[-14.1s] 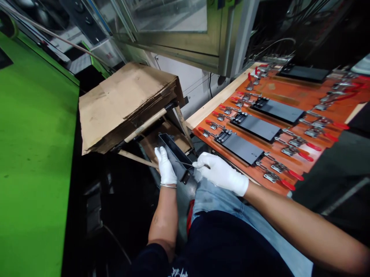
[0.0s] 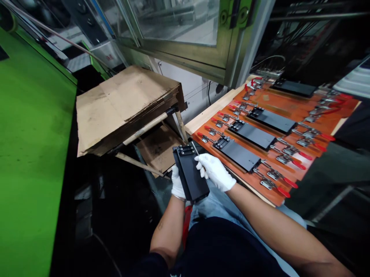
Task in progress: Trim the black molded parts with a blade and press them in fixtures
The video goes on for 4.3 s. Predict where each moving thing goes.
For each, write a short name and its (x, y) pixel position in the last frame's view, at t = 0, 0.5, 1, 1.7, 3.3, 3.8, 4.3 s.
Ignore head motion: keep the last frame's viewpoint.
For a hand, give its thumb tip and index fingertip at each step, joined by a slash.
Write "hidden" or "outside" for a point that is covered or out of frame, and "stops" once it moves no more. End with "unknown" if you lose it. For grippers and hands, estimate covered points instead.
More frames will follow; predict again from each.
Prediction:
black molded plastic part: (191, 173) (187, 174) (184, 173) (182, 171) (175, 169) (170, 168) (166, 157)
thin metal trimming blade: (195, 150) (185, 151) (179, 153) (188, 144) (179, 136) (181, 147) (185, 163)
left hand: (175, 164)/(199, 161) (183, 163)/(187, 169) (180, 162)/(183, 170) (174, 161)/(183, 158) (167, 160)/(174, 161) (164, 159)/(169, 158) (176, 161)/(152, 150)
right hand: (198, 157)/(196, 160) (190, 155)/(187, 162) (186, 159)/(183, 167) (191, 154)/(190, 156) (181, 144)/(177, 146) (179, 129)/(177, 132) (191, 169)/(193, 180)

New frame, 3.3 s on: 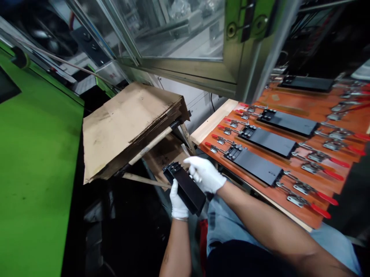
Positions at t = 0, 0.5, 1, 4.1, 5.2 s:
black molded plastic part: (185, 188) (180, 186) (175, 177) (183, 184) (163, 189)
thin metal trimming blade: (186, 152) (191, 165) (197, 186) (206, 211) hidden
left hand: (175, 178)/(184, 178) (172, 177)/(178, 174) (186, 181)/(158, 169) (154, 184)/(178, 162) (137, 188)/(153, 170)
right hand: (189, 160)/(185, 163) (185, 142)/(183, 146) (205, 194)/(209, 207) (224, 221)/(219, 228) (189, 127)/(189, 129)

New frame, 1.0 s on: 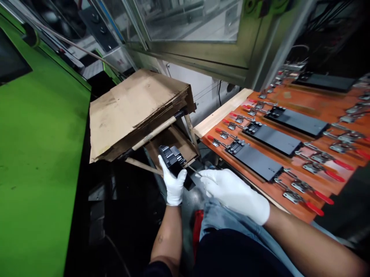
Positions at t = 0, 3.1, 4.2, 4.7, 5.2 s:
black molded plastic part: (175, 164) (183, 169) (163, 173) (170, 164) (178, 164)
thin metal trimming blade: (196, 172) (202, 196) hidden (193, 179) (203, 197)
left hand: (185, 169)/(160, 156) (155, 165)/(180, 147) (139, 170)/(155, 155) (149, 162)/(166, 147) (155, 162)/(172, 144)
right hand: (203, 180)/(205, 192) (218, 206)/(213, 212) (193, 118)/(193, 119) (207, 184)/(198, 187) (215, 203)/(204, 205)

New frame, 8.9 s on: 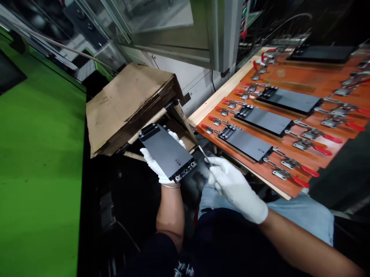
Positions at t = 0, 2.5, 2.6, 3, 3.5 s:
black molded plastic part: (166, 152) (185, 154) (185, 154) stops
thin metal trimming blade: (204, 155) (190, 167) (191, 167) (192, 170) (189, 162)
left hand: (148, 144)/(166, 132) (170, 145)/(188, 143) unknown
right hand: (210, 166)/(204, 162) (209, 171)/(195, 170) (211, 173)/(194, 168) (213, 175)/(195, 168) (209, 173)/(191, 165)

